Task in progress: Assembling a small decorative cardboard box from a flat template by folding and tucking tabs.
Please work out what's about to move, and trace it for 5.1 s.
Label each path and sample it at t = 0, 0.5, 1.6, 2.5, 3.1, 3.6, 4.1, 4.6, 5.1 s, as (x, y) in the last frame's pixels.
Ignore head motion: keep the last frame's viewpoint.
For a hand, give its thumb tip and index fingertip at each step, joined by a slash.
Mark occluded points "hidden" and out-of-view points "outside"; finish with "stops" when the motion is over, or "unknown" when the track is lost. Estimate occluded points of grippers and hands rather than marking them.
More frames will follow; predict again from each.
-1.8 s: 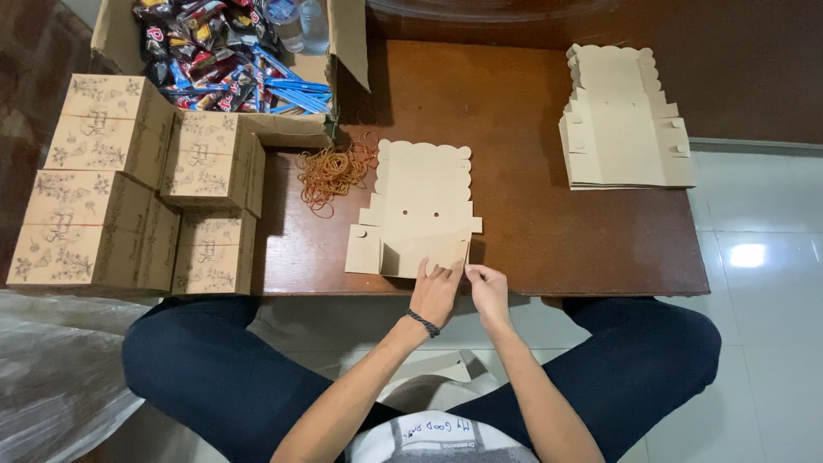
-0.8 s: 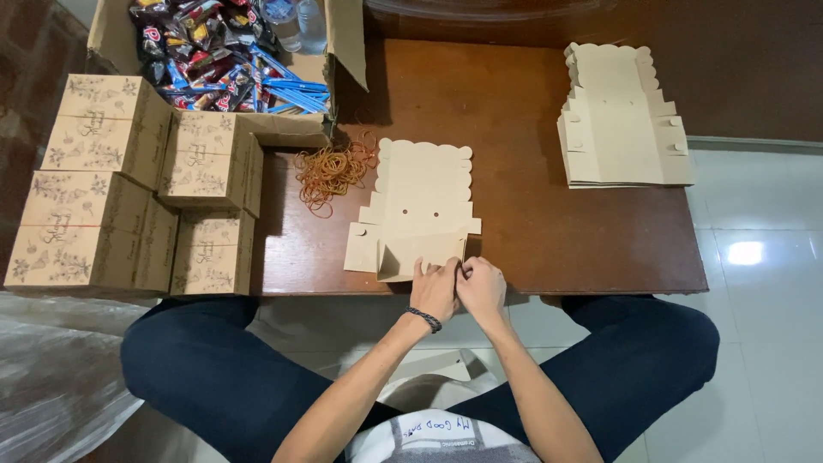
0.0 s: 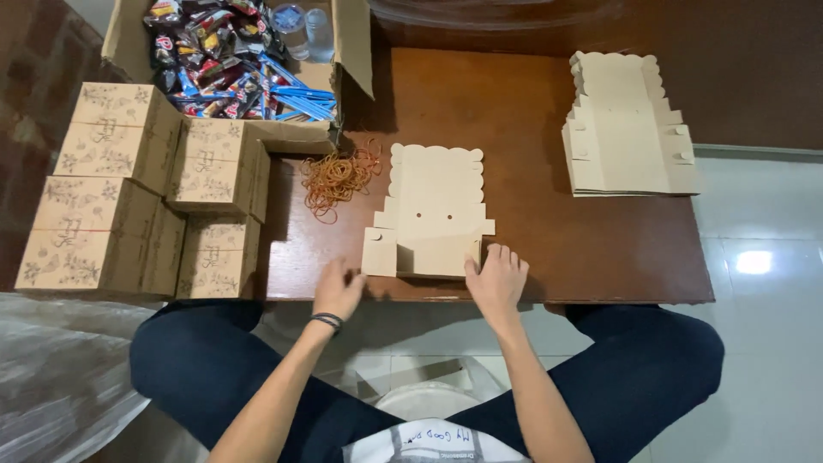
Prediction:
left hand: (364, 276)/(345, 258) (387, 268)/(366, 260) (400, 273)/(405, 276) (410, 278)/(410, 281) (405, 277)/(409, 281) (400, 278)/(406, 283) (407, 278)/(411, 281) (408, 288)/(413, 287) (411, 276)/(406, 292)
right hand: (470, 258)/(486, 253) (413, 293)/(402, 266) (411, 296)/(412, 271) (411, 293)/(408, 272) (410, 295)/(410, 273) (409, 295)/(410, 273) (407, 301)/(406, 276) (425, 312)/(414, 273) (420, 303)/(416, 278)

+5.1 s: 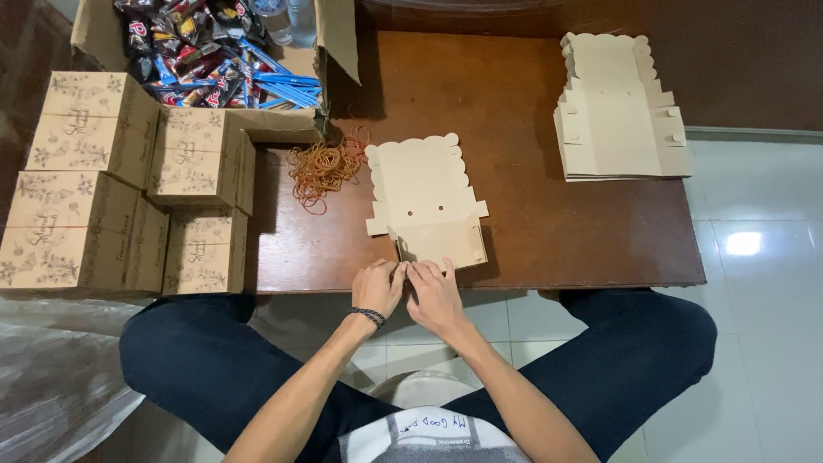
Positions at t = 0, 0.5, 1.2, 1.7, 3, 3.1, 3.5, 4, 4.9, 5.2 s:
scalloped cardboard box template: (423, 208) (420, 209) (419, 216) (419, 215) (421, 214) (422, 215) (422, 214) (425, 210) (429, 231) (430, 227)
left hand: (401, 266)/(397, 283) (404, 261)/(393, 281) (397, 266)/(382, 277) (400, 258)/(386, 274) (402, 208)/(377, 195) (402, 213)/(383, 195) (384, 197)/(380, 202) (382, 193)/(380, 196) (400, 210)/(385, 202) (391, 194)/(369, 170)
right hand: (411, 293)/(407, 267) (410, 296)/(407, 280) (443, 256)/(440, 240) (462, 251)/(491, 234) (464, 274)/(481, 220) (464, 274)/(469, 219) (461, 275)/(458, 223) (459, 271)/(463, 222) (455, 263)/(472, 218) (459, 265)/(468, 225)

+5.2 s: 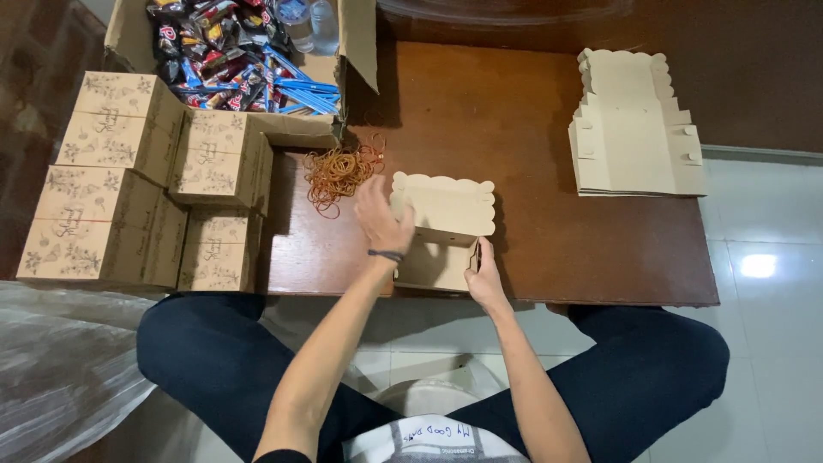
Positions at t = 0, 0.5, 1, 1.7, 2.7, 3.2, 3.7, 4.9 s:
left hand: (405, 201)/(384, 177) (476, 249)/(455, 248) (472, 243)/(472, 243) (468, 244)/(469, 246) (468, 249)/(468, 250) (472, 251)/(476, 253) (472, 250)/(473, 252) (462, 252)/(468, 254)
right hand: (469, 275)/(479, 235) (475, 277)/(474, 235) (473, 276)/(473, 235) (475, 251)/(473, 248) (482, 252)/(477, 257) (485, 250)/(476, 253) (482, 254)/(475, 262) (469, 250)/(475, 254)

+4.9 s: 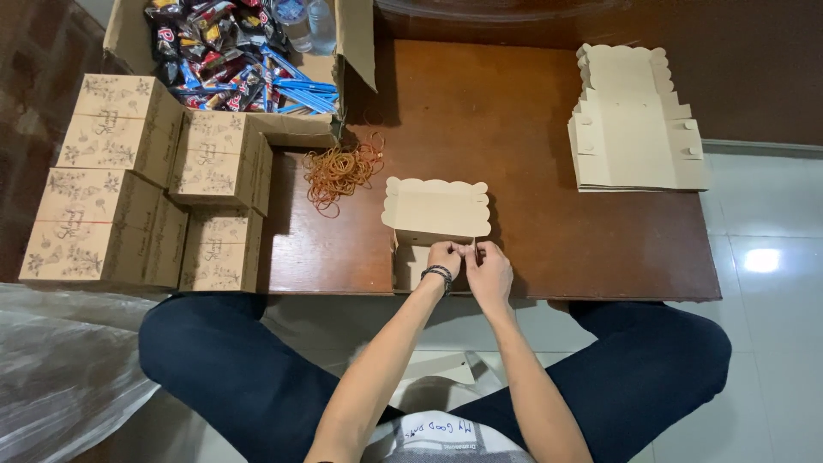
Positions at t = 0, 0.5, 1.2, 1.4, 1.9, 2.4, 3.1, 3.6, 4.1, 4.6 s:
left hand: (461, 249)/(467, 251) (452, 259)/(452, 247) (415, 254)/(392, 233) (421, 260)/(405, 235) (405, 255)/(399, 231) (410, 256)/(404, 240) (403, 247)/(406, 253) stops
right hand: (468, 247)/(474, 251) (480, 248)/(482, 262) (459, 247)/(459, 234) (434, 260)/(423, 238) (416, 256)/(412, 234) (425, 263)/(410, 238) (414, 269)/(408, 243) (412, 265)/(412, 236) (409, 263)/(410, 239) (411, 260)/(411, 243)

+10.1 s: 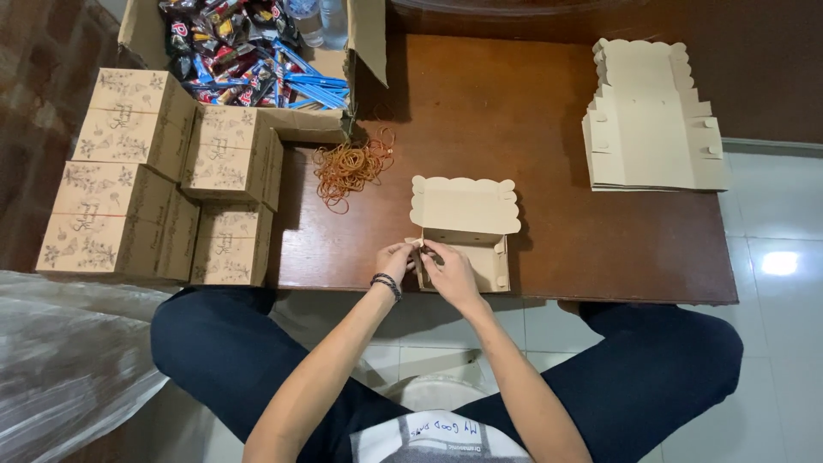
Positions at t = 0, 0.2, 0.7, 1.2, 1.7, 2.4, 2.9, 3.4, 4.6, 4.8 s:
scalloped cardboard box template: (464, 237) (464, 236) (464, 236) (462, 235) (460, 234) (460, 234) (461, 237) (449, 234) stops
left hand: (421, 245)/(419, 247) (419, 246)/(417, 247) (421, 244)/(418, 244) (420, 244)/(418, 244) (420, 246)/(421, 244) (418, 241)/(412, 242) (418, 242)/(415, 255) (412, 240)/(405, 256) stops
right hand: (424, 256)/(421, 242) (425, 253)/(422, 240) (423, 256)/(422, 239) (421, 259)/(419, 241) (419, 262)/(420, 239) (427, 266)/(424, 242) (423, 272)/(422, 246) (475, 238)/(486, 220) (486, 254)/(483, 244) (487, 252)/(486, 236)

